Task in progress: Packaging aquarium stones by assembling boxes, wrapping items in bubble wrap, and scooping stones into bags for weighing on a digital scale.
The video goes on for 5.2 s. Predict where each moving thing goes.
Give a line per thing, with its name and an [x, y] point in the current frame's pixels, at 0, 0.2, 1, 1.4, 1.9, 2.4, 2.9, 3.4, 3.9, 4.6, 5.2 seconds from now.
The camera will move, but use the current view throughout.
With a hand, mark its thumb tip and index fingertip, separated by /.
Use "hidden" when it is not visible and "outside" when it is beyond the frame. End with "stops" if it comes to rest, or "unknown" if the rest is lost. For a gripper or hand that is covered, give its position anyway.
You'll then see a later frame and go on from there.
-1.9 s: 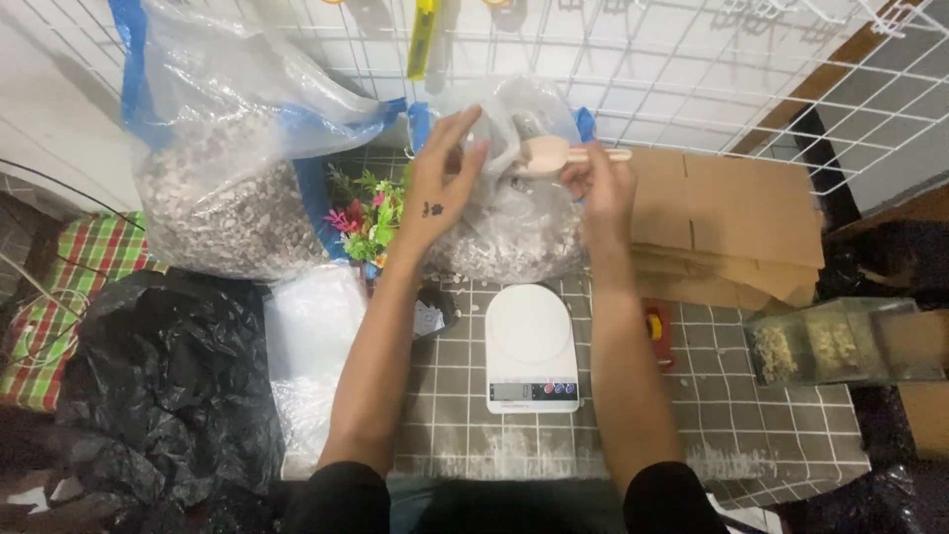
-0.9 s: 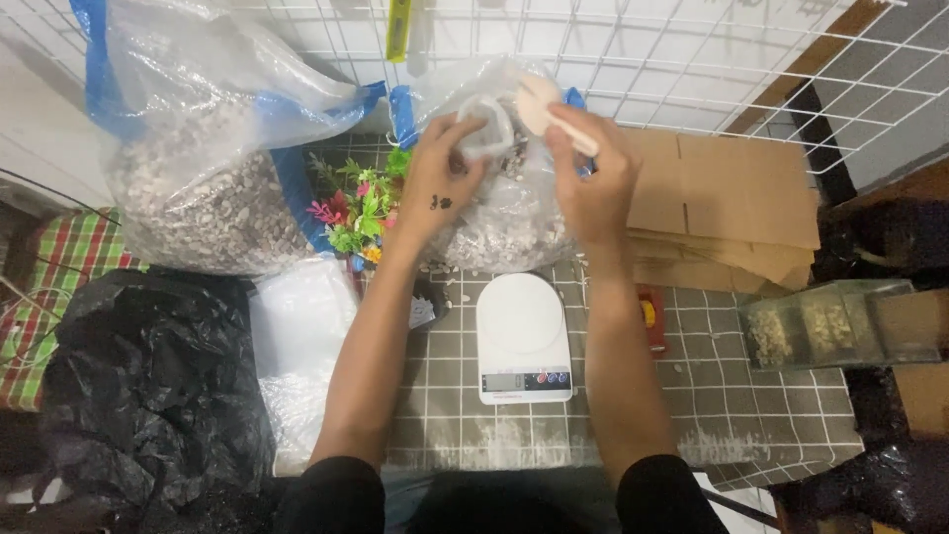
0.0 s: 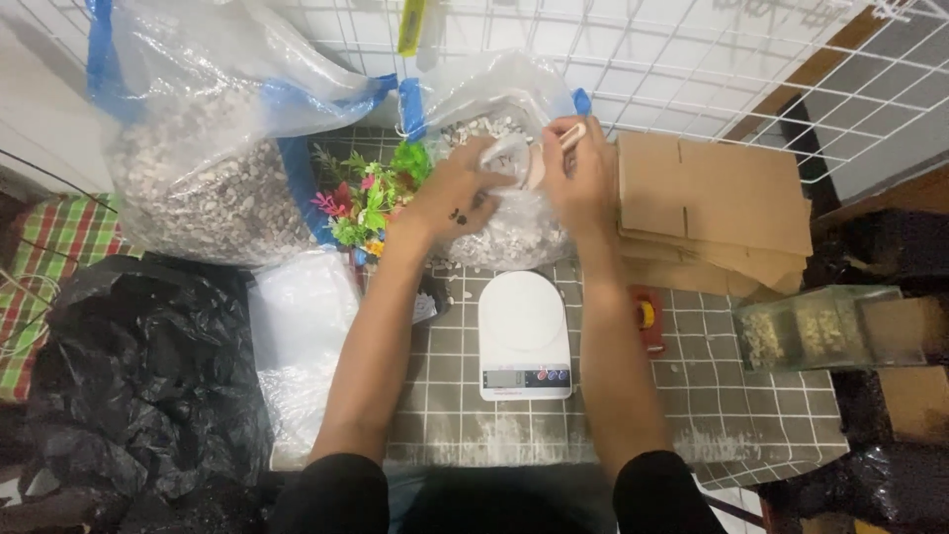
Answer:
cream plastic scoop: [546, 157] [558, 160] [516, 138] [526, 149] [506, 134] [524, 152] [524, 121] [563, 154] [571, 145] [607, 124] [521, 138]
small clear plastic bag: [504, 163] [502, 164] [483, 150] [477, 130] [473, 127] [462, 122] [472, 119] [465, 146] [476, 130] [482, 145] [487, 147]
left hand: [495, 199]/[514, 183] [497, 187]/[509, 183] [480, 178]/[505, 146] [453, 169]/[479, 110] [455, 167]/[474, 107] [456, 154]/[453, 96] [460, 147]/[457, 101] [457, 153]/[470, 137] [463, 142]/[466, 83] [483, 151]/[487, 101] [474, 160]/[490, 102]
right hand: [545, 131]/[547, 135] [558, 132]/[572, 128] [506, 111]/[517, 116] [553, 98]/[559, 107] [513, 99]/[525, 107] [524, 94]/[537, 78] [523, 101]/[546, 83] [571, 136]/[577, 131] [600, 135]/[616, 114] [657, 120]/[673, 110] [527, 149]/[535, 123]

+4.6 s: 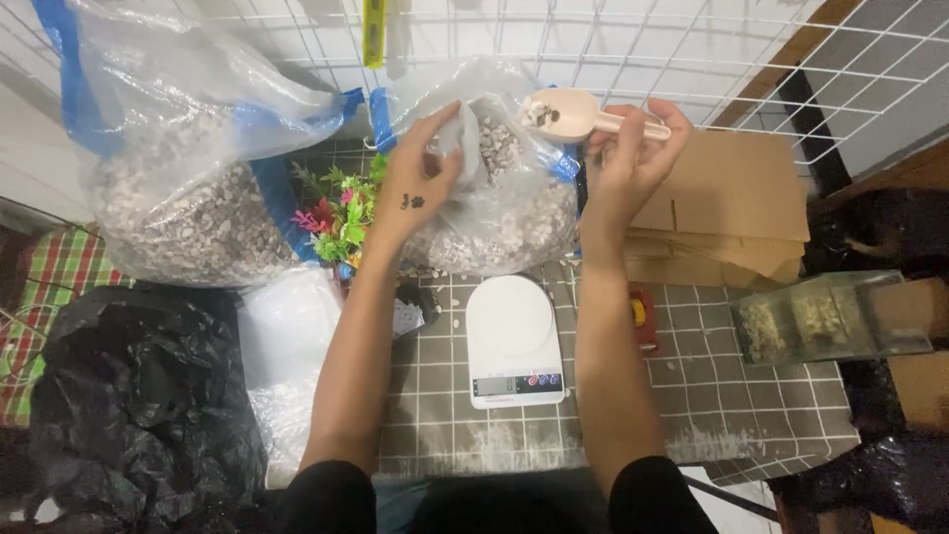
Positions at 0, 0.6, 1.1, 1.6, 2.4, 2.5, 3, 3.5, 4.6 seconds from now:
cream plastic scoop: [586, 119] [495, 141] [555, 142] [520, 168] [562, 125] [529, 135] [538, 134] [519, 150] [550, 119]
small clear plastic bag: [460, 148] [466, 151] [437, 137] [438, 149] [478, 144] [478, 150] [461, 142] [435, 139] [476, 143]
left hand: [462, 155]/[462, 103] [454, 164]/[465, 104] [422, 147]/[426, 92] [433, 147]/[438, 133] [460, 144]/[477, 111] [463, 146]/[483, 112] [429, 136]/[452, 106] [395, 116]/[413, 107] [452, 132]/[461, 86]
right hand: [637, 111]/[654, 100] [503, 152]/[508, 124] [581, 128]/[594, 97] [545, 154]/[549, 146] [612, 113]/[613, 113] [562, 115]/[559, 118] [571, 119]/[572, 103] [542, 133]/[539, 135] [593, 112]/[601, 100]

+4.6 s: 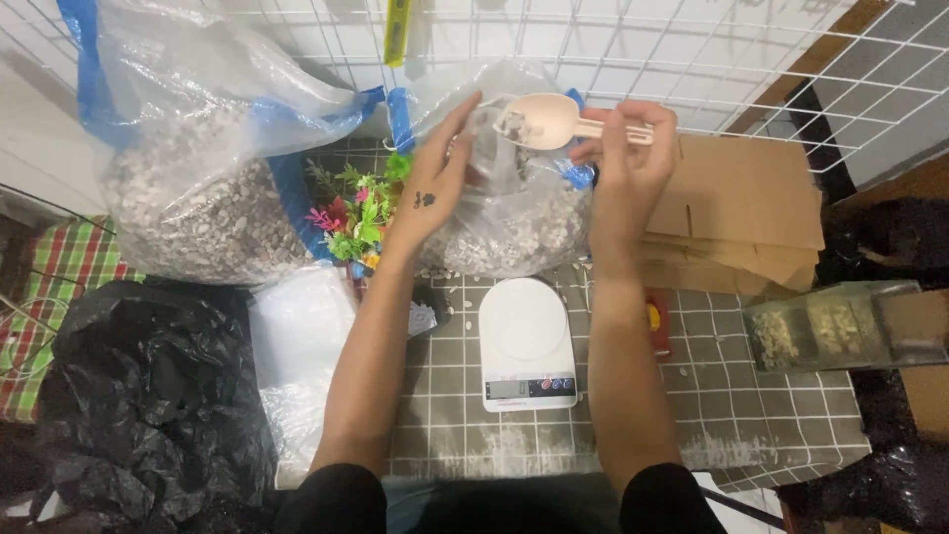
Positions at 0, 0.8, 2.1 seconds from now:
small clear plastic bag: [491, 148] [458, 154] [466, 148]
left hand: [468, 137]/[477, 92] [446, 155]/[458, 101] [447, 123]/[432, 96]
right hand: [611, 120]/[619, 108] [578, 135]/[583, 127] [633, 115]/[635, 98]

